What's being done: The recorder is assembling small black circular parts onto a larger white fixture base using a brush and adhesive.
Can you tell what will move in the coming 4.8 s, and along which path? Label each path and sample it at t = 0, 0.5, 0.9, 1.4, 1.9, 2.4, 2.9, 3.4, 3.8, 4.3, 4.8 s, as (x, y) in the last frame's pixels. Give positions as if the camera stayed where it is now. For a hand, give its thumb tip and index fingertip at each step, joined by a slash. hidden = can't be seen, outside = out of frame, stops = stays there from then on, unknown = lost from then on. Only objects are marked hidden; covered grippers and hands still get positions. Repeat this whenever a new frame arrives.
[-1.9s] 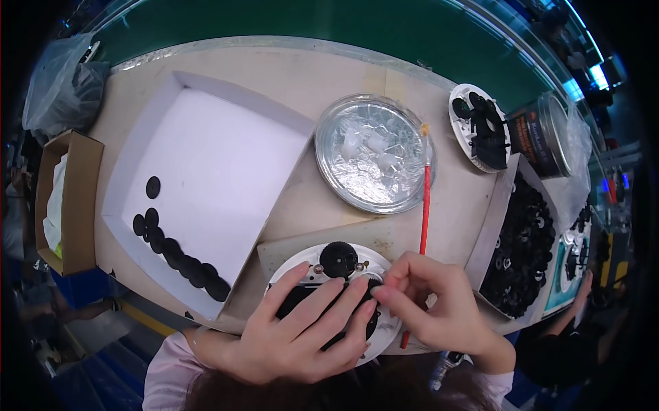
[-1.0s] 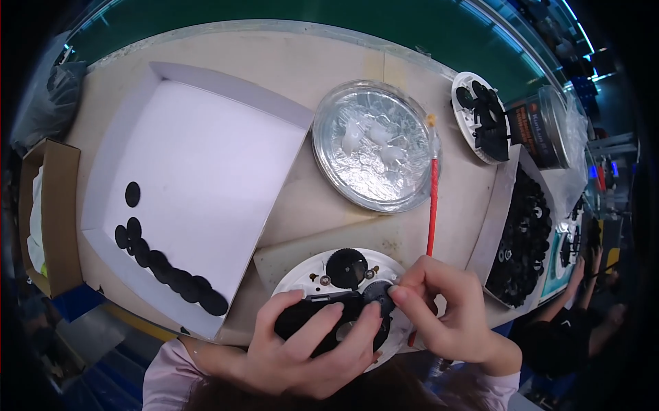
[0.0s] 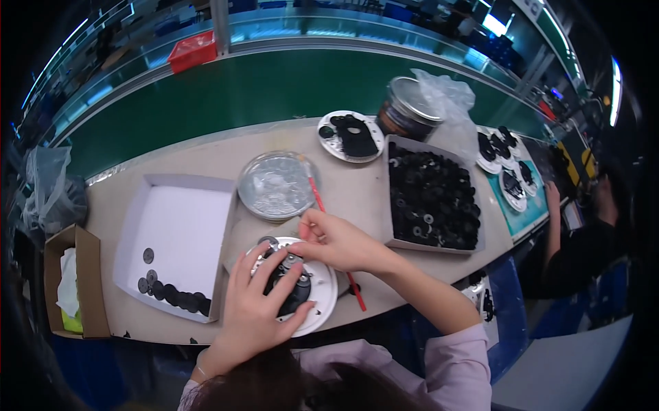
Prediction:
small black gear: hidden hidden hidden (340, 254) (307, 270) (307, 271) (307, 268) (301, 273) stops
right hand: (293, 249)/(305, 238) (454, 195)/(461, 186) (455, 192)/(459, 188) (348, 246)/(351, 244) (314, 263)/(322, 274) (313, 264)/(323, 271) (314, 259)/(322, 268) (355, 221)/(364, 222) (413, 188)/(419, 182) (412, 179)/(411, 173) (398, 172)/(399, 166)

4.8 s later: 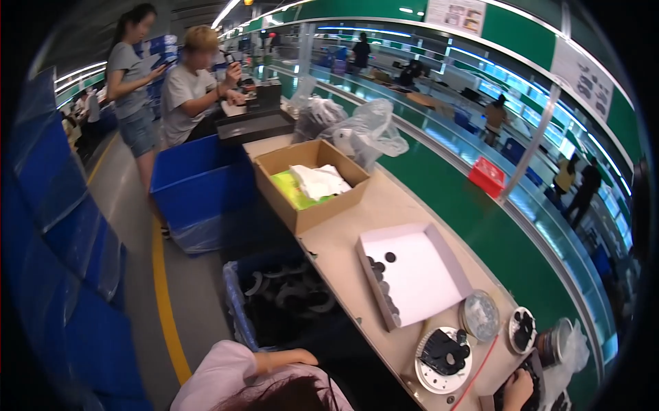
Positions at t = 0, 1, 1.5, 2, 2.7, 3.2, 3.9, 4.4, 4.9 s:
red-handled brush: (480, 370) (480, 370) (480, 370) (480, 370) (480, 370) (480, 370) (480, 370) (478, 372) (522, 346)
small black gear: hidden (489, 358) (467, 361) (465, 361) hidden hidden (460, 367) stops
left hand: (316, 367)/(312, 368) (308, 358)/(292, 357) (422, 360)/(442, 345) (433, 389)/(457, 372) (430, 385)/(446, 374) (428, 389)/(448, 374) (436, 381)/(448, 367) (430, 386)/(441, 371) (429, 387)/(444, 370)
right hand: (514, 374)/(517, 371) (492, 360)/(494, 360) (466, 365)/(466, 366) (462, 369)/(464, 370) (484, 374)/(492, 368) (459, 369)/(462, 373) (458, 371)/(474, 363) (479, 379)/(480, 367) (523, 352)/(523, 348)

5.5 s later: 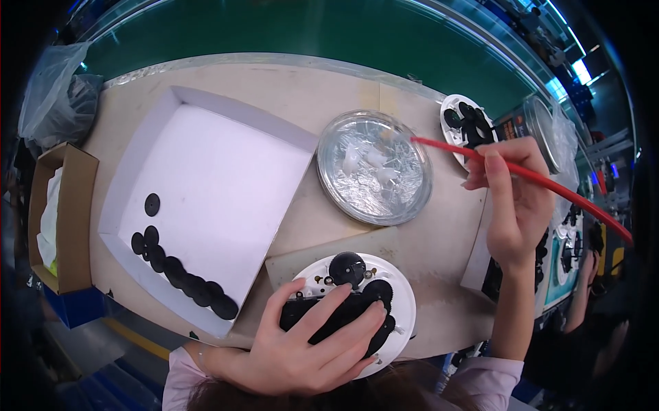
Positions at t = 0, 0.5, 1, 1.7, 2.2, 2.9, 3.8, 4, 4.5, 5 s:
white round base with black housing: (348, 314) (348, 314) (348, 314) (348, 314) (348, 314) (327, 303) (334, 29) (325, 27) (199, 24) (199, 24)
red-handled brush: (512, 169) (524, 169) (490, 348) (480, 370) (494, 366) (429, 245) (425, 219) (433, 222) (436, 214) (436, 214)
large black gear: (378, 293) (378, 293) (378, 293) (378, 293) (378, 293) (355, 243) hidden hidden hidden hidden
small black gear: (387, 323) (387, 323) (387, 323) (387, 323) (387, 323) (369, 304) hidden hidden hidden hidden
left hand: (362, 352)/(353, 333) (360, 354)/(364, 326) (360, 348)/(363, 311) (354, 349)/(365, 315) (350, 348)/(364, 312) (334, 334)/(346, 308) (347, 34)/(336, 18) (342, 19)/outside (213, 171)/(212, 96) (136, 229)/(129, 199)
right hand: (482, 154)/(476, 154) (556, 167)/(537, 161) (527, 361)/(520, 352) (505, 397)/(501, 376) (530, 379)/(520, 366) (425, 237)/(426, 216) (444, 242)/(437, 233) (448, 235)/(446, 225) (469, 210)/(469, 194) (520, 331)/(525, 340)

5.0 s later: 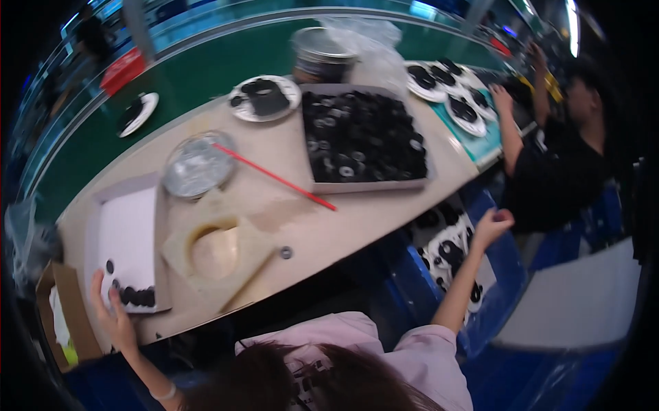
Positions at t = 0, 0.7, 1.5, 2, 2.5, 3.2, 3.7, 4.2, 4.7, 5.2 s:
white round base with black housing: hidden (439, 259) (218, 258) (223, 253) (224, 259) stops
large black gear: (110, 266) (110, 266) (110, 266) (110, 266) (139, 249) (215, 211) (213, 227) stops
left hand: (111, 288)/(101, 272) (99, 299)/(93, 285) (243, 280)/(214, 235) (250, 273)/(228, 233) (261, 273)/(245, 244) (246, 284)/(229, 239) (245, 287)/(227, 244) (243, 289)/(223, 243) (240, 287)/(224, 235) (234, 288)/(218, 239)
right hand: (488, 209)/(501, 212) (428, 264)/(434, 271) (237, 240)/(234, 212) (168, 212)/(153, 197) (123, 261)/(124, 264) (232, 210)/(242, 220) (223, 220)/(239, 221) (224, 227)/(236, 226) (243, 203)/(256, 199) (393, 126)/(392, 119)

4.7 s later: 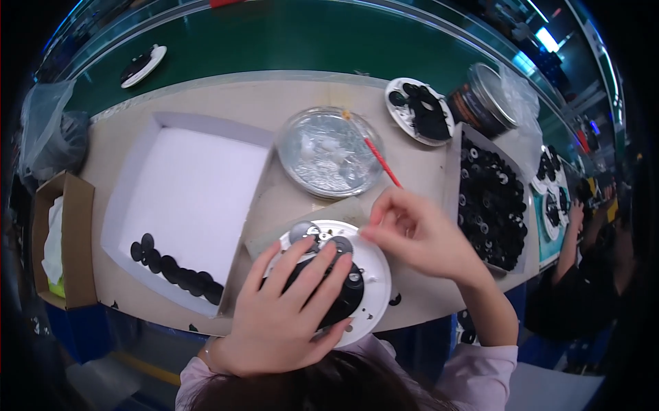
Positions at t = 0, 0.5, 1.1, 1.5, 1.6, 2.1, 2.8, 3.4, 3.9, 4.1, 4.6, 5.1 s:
small black gear: (395, 299) (395, 299) (395, 299) (395, 299) (395, 299) (395, 299) (395, 299) (395, 299) (395, 299) (395, 299) (395, 299) (409, 266)
left hand: (335, 320)/(349, 264) (325, 318)/(340, 266) (334, 316)/(343, 262) (335, 316)/(344, 263) (337, 316)/(346, 262) (329, 313)/(340, 263) (327, 311)/(338, 262) (332, 316)/(340, 263) (338, 317)/(336, 274) (338, 317)/(333, 274) (337, 317)/(355, 282) (333, 317)/(355, 286)
right hand: (374, 228)/(389, 229) (503, 197)/(505, 188) (493, 198)/(498, 194) (494, 195)/(499, 193) (495, 195)/(500, 193) (489, 194)/(494, 186) (491, 194)/(491, 185) (373, 265)/(374, 262) (364, 261)/(368, 270) (360, 265)/(368, 273) (407, 291)/(416, 275) (423, 273)/(421, 269)

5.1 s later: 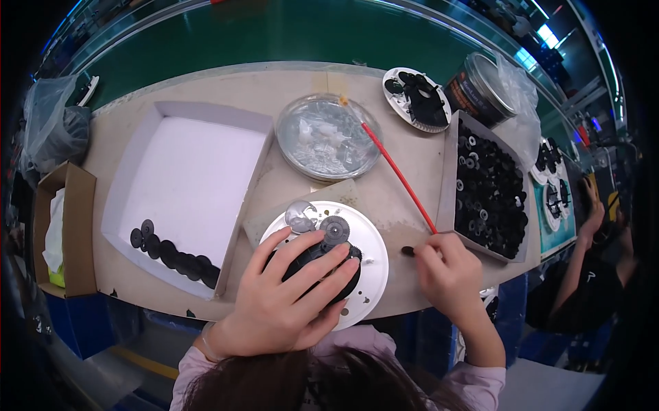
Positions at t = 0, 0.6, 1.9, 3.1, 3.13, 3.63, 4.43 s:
red-handled brush: (397, 173) (397, 173) (397, 173) (468, 173) (468, 179) (406, 297) (393, 298)
small black gear: (409, 251) (395, 247) hidden hidden hidden hidden hidden
left hand: (332, 300)/(354, 267) (337, 300)/(353, 264) (339, 304)/(343, 257) (331, 304)/(343, 262) (329, 305)/(342, 262) stops
right hand: (424, 259)/(421, 254) (400, 249)/(402, 234) (358, 223)/(380, 198) (485, 174)/(467, 160) (490, 182)/(472, 167) (402, 333)/(419, 333) (393, 332)/(396, 327)

